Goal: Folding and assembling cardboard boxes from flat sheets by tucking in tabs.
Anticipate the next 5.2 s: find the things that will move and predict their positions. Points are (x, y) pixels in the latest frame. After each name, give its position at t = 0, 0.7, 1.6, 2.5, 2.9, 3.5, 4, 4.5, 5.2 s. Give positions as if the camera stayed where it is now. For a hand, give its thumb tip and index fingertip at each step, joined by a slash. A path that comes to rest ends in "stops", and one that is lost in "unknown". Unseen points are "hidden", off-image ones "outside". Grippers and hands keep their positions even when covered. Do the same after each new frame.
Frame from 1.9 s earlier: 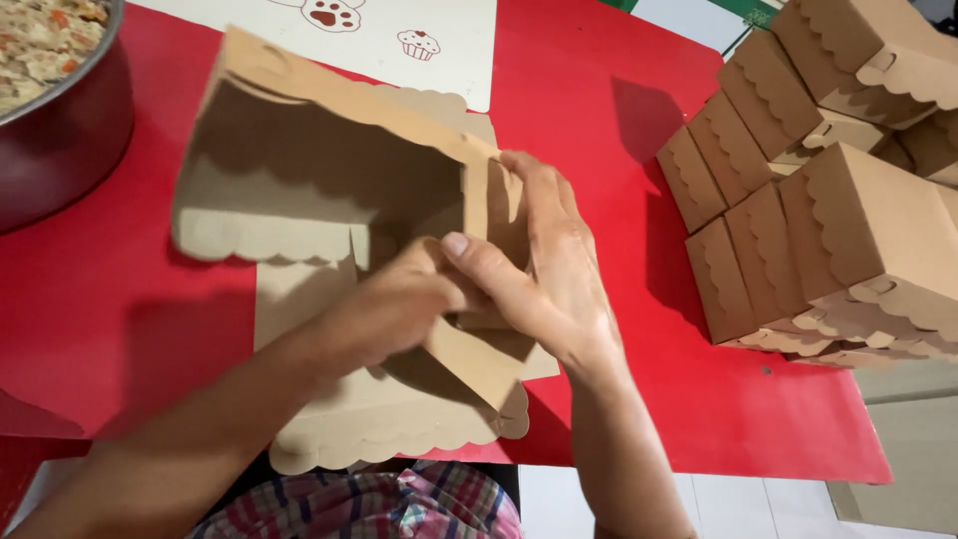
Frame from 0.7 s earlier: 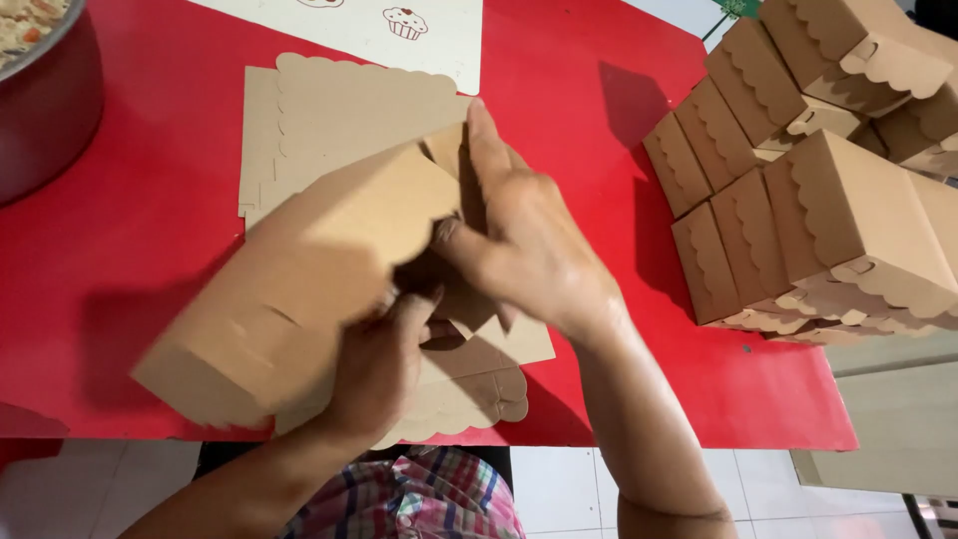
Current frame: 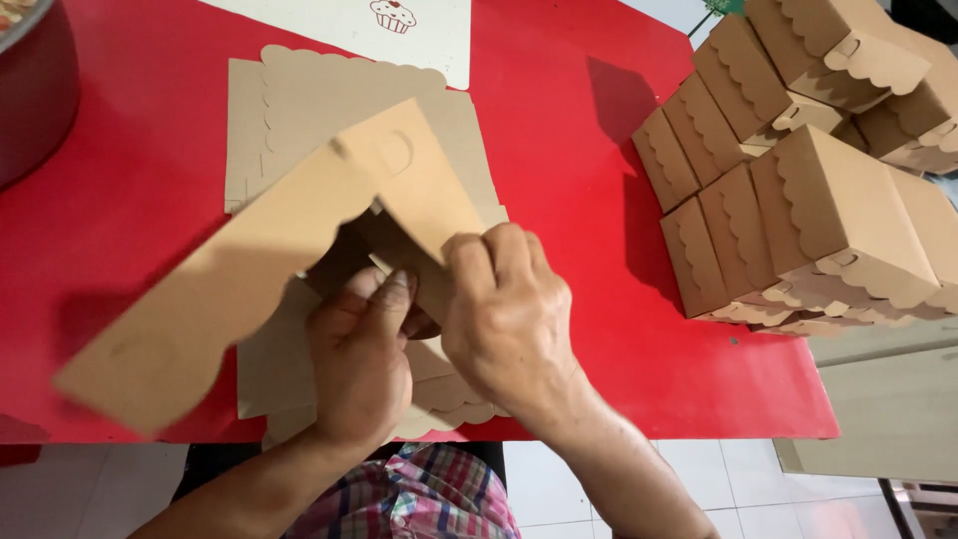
brown cardboard box with scalloped lid: (307, 255) (306, 286) (292, 282) (301, 215) (279, 224) (286, 210) (291, 209) (283, 216) (290, 222)
left hand: (410, 274)/(387, 323) (413, 290)/(419, 314) (407, 288)/(411, 288) (406, 300)/(363, 349) (385, 306)/(353, 336) (410, 306)/(399, 322) (377, 306)/(375, 306) (375, 319)/(374, 304) (386, 314)/(388, 316)
right hand: (487, 268)/(464, 255) (477, 278)/(464, 270) (437, 285)/(432, 275) (432, 252)/(433, 289) (415, 266)/(411, 299) (416, 255)/(428, 293) (413, 262)/(442, 298) (426, 288)/(453, 293) (416, 283)/(434, 320)

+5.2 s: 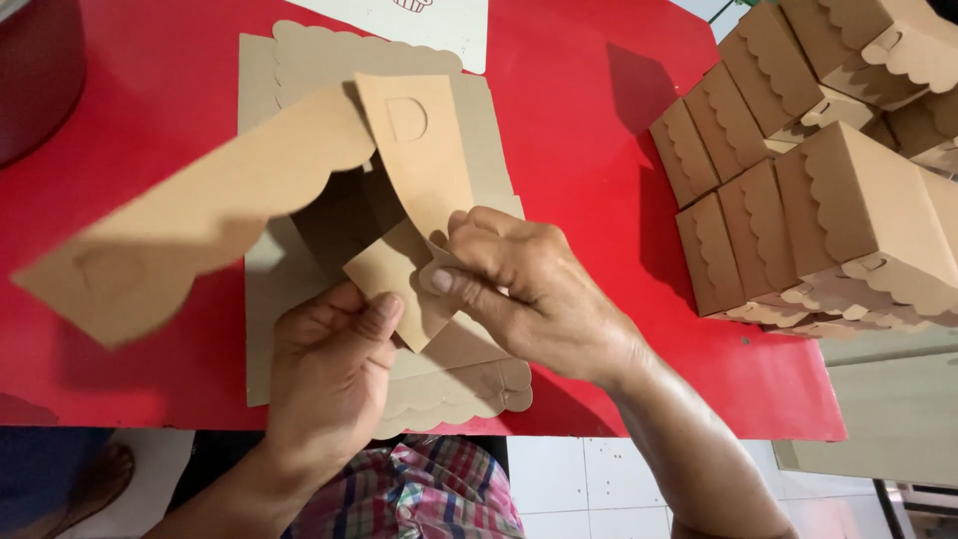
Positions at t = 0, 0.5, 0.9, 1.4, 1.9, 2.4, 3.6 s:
brown cardboard box with scalloped lid: (299, 207) (293, 226) (267, 211) (267, 218) (242, 205) (248, 222) (236, 239)
left hand: (395, 304)/(397, 306) (387, 301)/(373, 302) (386, 304)/(384, 308) (390, 298)/(346, 324) (376, 292)/(365, 294) (380, 295)/(364, 268) (354, 289)/(346, 298)
right hand: (429, 275)/(448, 313) (439, 279)/(467, 299) (404, 263)/(464, 295) (424, 269)/(450, 287) (395, 262)/(410, 278) (387, 252)/(403, 295) (392, 270)/(399, 283)

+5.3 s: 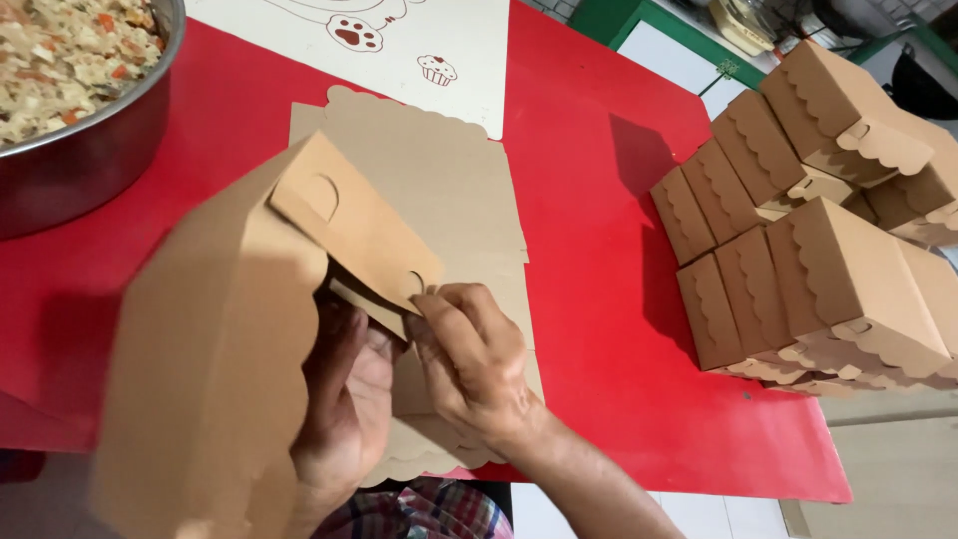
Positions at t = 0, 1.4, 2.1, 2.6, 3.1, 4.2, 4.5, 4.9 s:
brown cardboard box with scalloped lid: (262, 322) (469, 246) (502, 250) (488, 254) (508, 272) (401, 299) (415, 297) (412, 296)
left hand: (356, 340)/(372, 285) (576, 297)/(548, 330) (433, 193)/(417, 195) (452, 371)/(422, 251) (470, 245)/(461, 194) (356, 293)/(314, 289) (356, 295)/(330, 285) (355, 300)/(333, 268)
right hand: (420, 325)/(414, 296) (581, 320)/(566, 308) (485, 351)/(506, 309) (573, 369)/(569, 304) (493, 398)/(530, 339) (750, 435)/(779, 387) outside/(917, 488) unknown

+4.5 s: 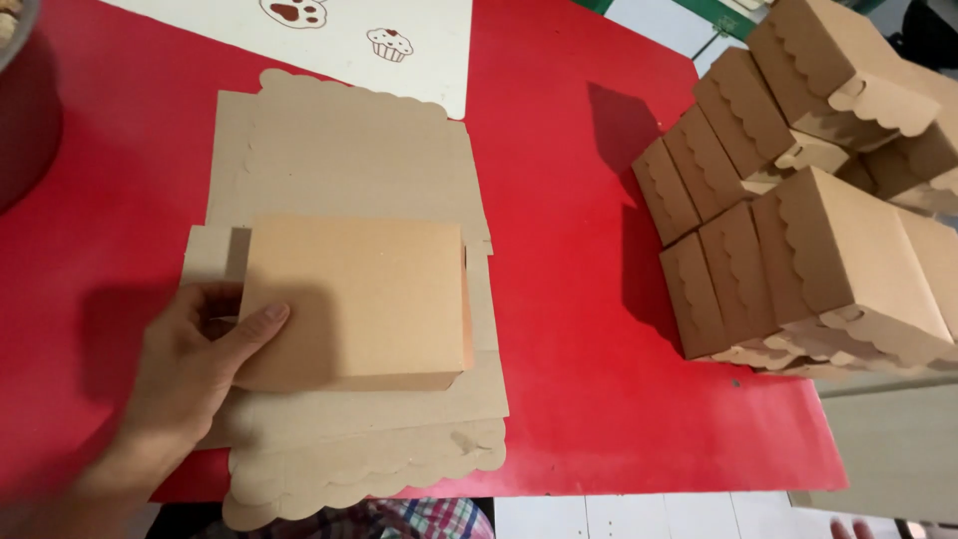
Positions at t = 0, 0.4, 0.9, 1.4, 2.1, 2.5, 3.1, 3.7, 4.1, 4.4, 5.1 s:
brown cardboard box with scalloped lid: (355, 302) (348, 302) (363, 325) (357, 470) (371, 497) (373, 516) (405, 515) (423, 497) (470, 433) (729, 227) (865, 198)
left hand: (279, 306)/(256, 294) (277, 312)/(257, 275) (299, 353)/(286, 229) (99, 401)/(294, 357) (298, 443)/(429, 390) (401, 394)/(422, 388) (368, 503)/(387, 497) outside/(394, 447) (456, 375)/(492, 352) (682, 199)/(684, 205) (952, 215)/(858, 240)

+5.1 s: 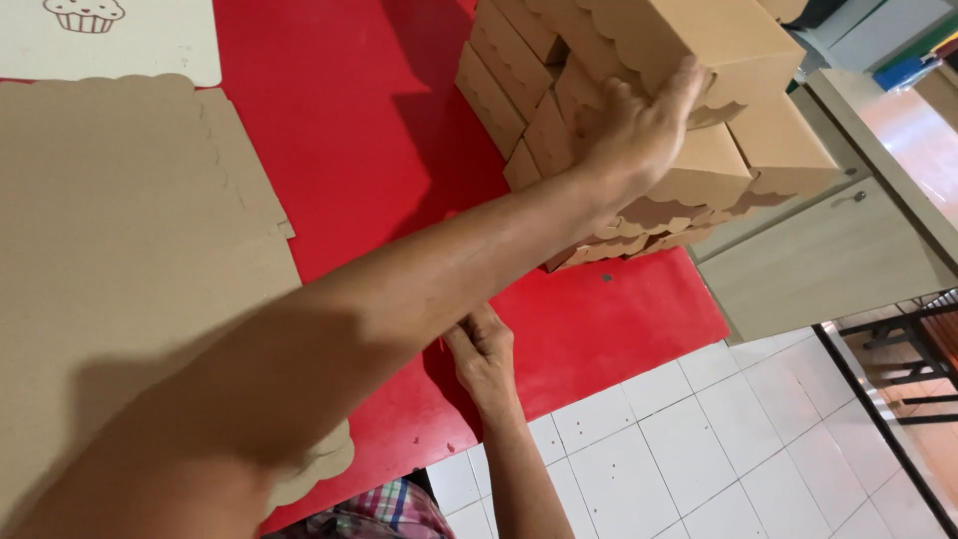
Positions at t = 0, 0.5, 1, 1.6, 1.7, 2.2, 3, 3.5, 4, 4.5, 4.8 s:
brown cardboard box with scalloped lid: (689, 52) (648, 40) stops
flat scalloped cardboard sheet: (105, 269) (105, 269) (105, 269) (105, 269) (105, 269) (105, 269) (105, 269) (105, 269) (112, 298) (104, 292) (117, 291)
left hand: (694, 56)/(647, 109) (300, 258)/(251, 197) (217, 331)/(194, 272) outside outside outside outside outside outside outside outside
right hand: (450, 327)/(443, 330) (446, 326)/(447, 303) (444, 321)/(446, 300) (272, 235)/(293, 218) (270, 232)/(293, 215) (275, 229)/(289, 211) (274, 224)/(284, 213) (262, 235)/(264, 217) (268, 243)/(275, 218) stops

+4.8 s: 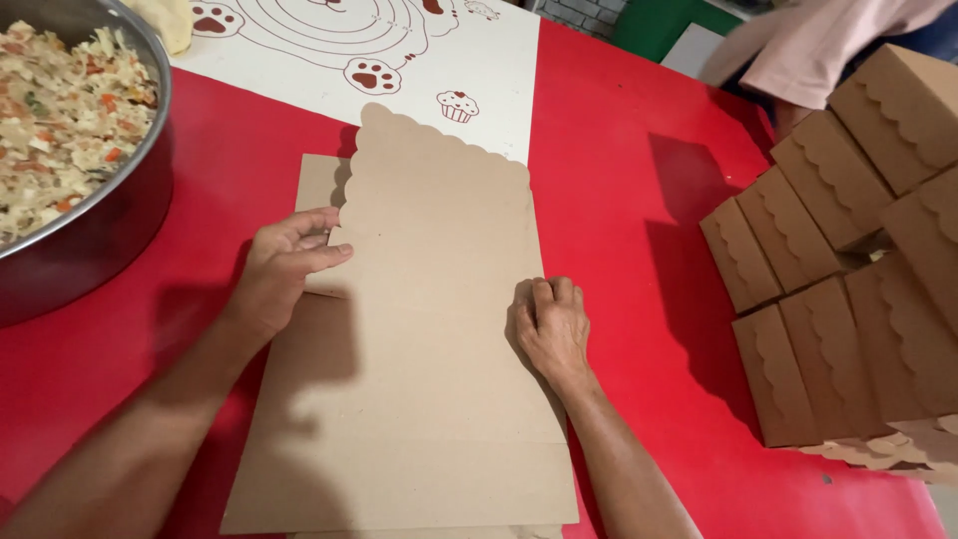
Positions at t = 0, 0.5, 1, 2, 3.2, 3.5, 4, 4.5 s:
flat scalloped cardboard sheet: (422, 311) (419, 319) (419, 319) (416, 312) (415, 282) stops
left hand: (346, 252)/(336, 220) (333, 247)/(274, 189) (353, 270)/(322, 224) (486, 520)/(502, 436) (481, 367)/(462, 377) (505, 366)/(483, 353) (495, 362)/(474, 349) (495, 363)/(478, 366)
right hand: (522, 308)/(532, 291) (522, 310)/(533, 292) (520, 311)/(532, 295) (548, 322)/(552, 301) stops

